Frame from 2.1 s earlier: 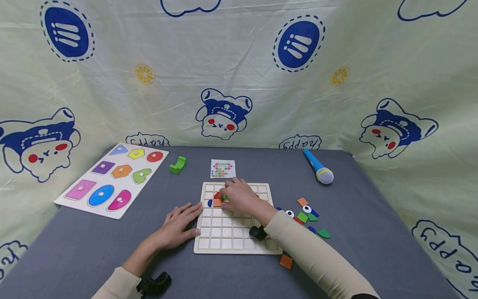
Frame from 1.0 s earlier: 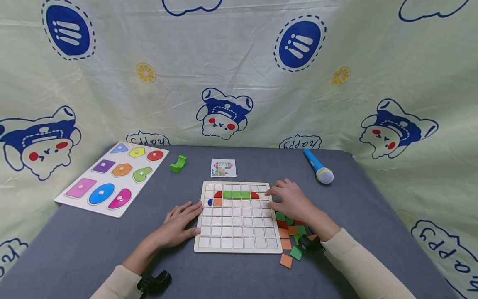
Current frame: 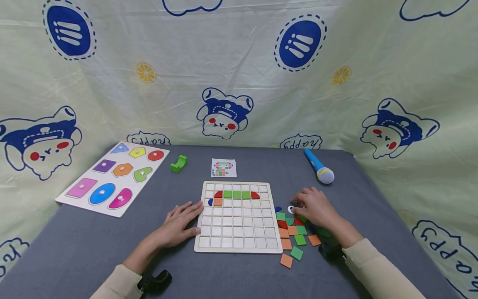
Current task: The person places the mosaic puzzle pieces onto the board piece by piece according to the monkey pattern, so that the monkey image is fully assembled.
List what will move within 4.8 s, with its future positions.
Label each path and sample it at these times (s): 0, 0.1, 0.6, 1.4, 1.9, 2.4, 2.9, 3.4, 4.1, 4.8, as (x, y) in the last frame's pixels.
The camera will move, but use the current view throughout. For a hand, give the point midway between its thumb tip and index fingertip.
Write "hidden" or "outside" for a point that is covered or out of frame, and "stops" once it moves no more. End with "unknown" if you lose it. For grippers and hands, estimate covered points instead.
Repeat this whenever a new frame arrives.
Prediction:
white round eye piece: (291, 209) (291, 209) (291, 209) (264, 202) (234, 201) (228, 201) stops
right hand: (298, 206) (298, 205) (298, 210) (271, 202) (243, 201) (236, 201) (236, 201) (254, 199) (302, 199) (313, 205)

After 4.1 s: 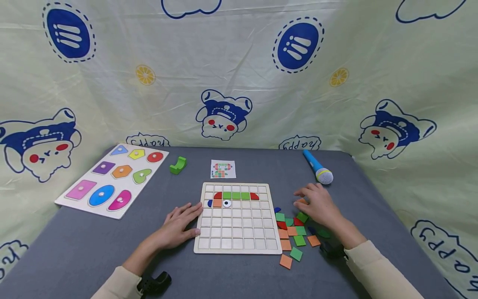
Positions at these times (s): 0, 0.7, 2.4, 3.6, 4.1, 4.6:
white round eye piece: (306, 209) (306, 209) (269, 203) (245, 203) stops
right hand: (301, 200) (312, 205) (277, 204) (254, 202) (254, 202) (277, 195)

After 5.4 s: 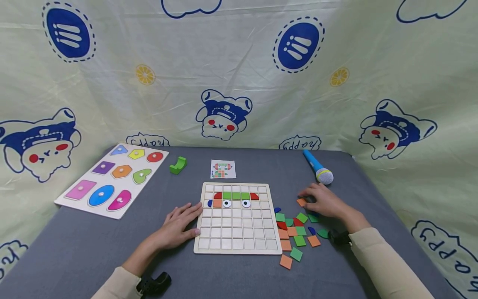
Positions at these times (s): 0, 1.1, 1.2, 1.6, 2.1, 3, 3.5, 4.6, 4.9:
orange square tile: (302, 202) (289, 200) (284, 200) (267, 204) (256, 204) stops
right hand: (309, 200) (298, 201) (293, 201) (276, 204) (266, 203) (267, 201) (291, 198) (320, 225) (318, 228)

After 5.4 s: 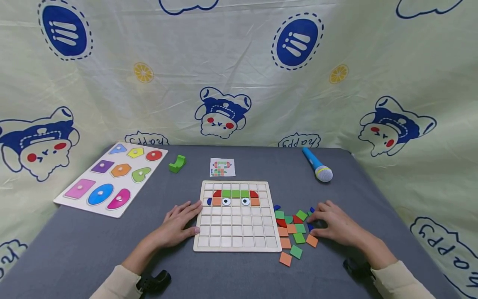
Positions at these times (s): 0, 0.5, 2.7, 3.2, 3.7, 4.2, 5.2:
blue semicircle tile: (311, 228) (301, 219) (262, 202) stops
right hand: (315, 228) (306, 220) (272, 204) (277, 200) (290, 213) (292, 225) (290, 226)

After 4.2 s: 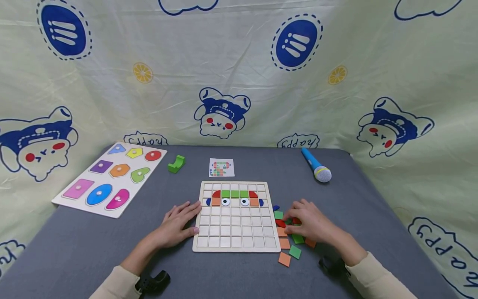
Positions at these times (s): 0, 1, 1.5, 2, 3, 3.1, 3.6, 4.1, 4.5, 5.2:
red quarter-circle tile: (280, 223) (280, 225) (278, 224) (251, 217) (216, 210) stops
right hand: (291, 225) (289, 226) (286, 225) (261, 218) (227, 211) (227, 211) (226, 211) (227, 210) (240, 205) (291, 209)

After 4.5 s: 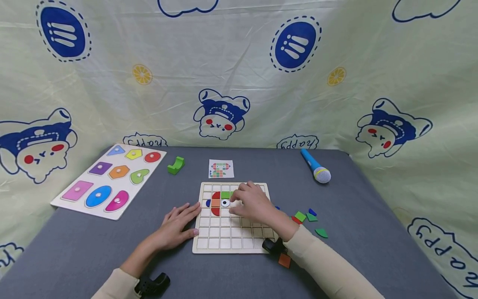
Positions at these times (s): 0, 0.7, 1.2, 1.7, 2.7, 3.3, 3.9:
light green square tile: (300, 216) (300, 216) (300, 216) (301, 216) (282, 215) (243, 212) (227, 211)
right hand: (240, 207) (291, 210) (306, 214) (309, 213) (292, 213) (254, 211) (238, 210)

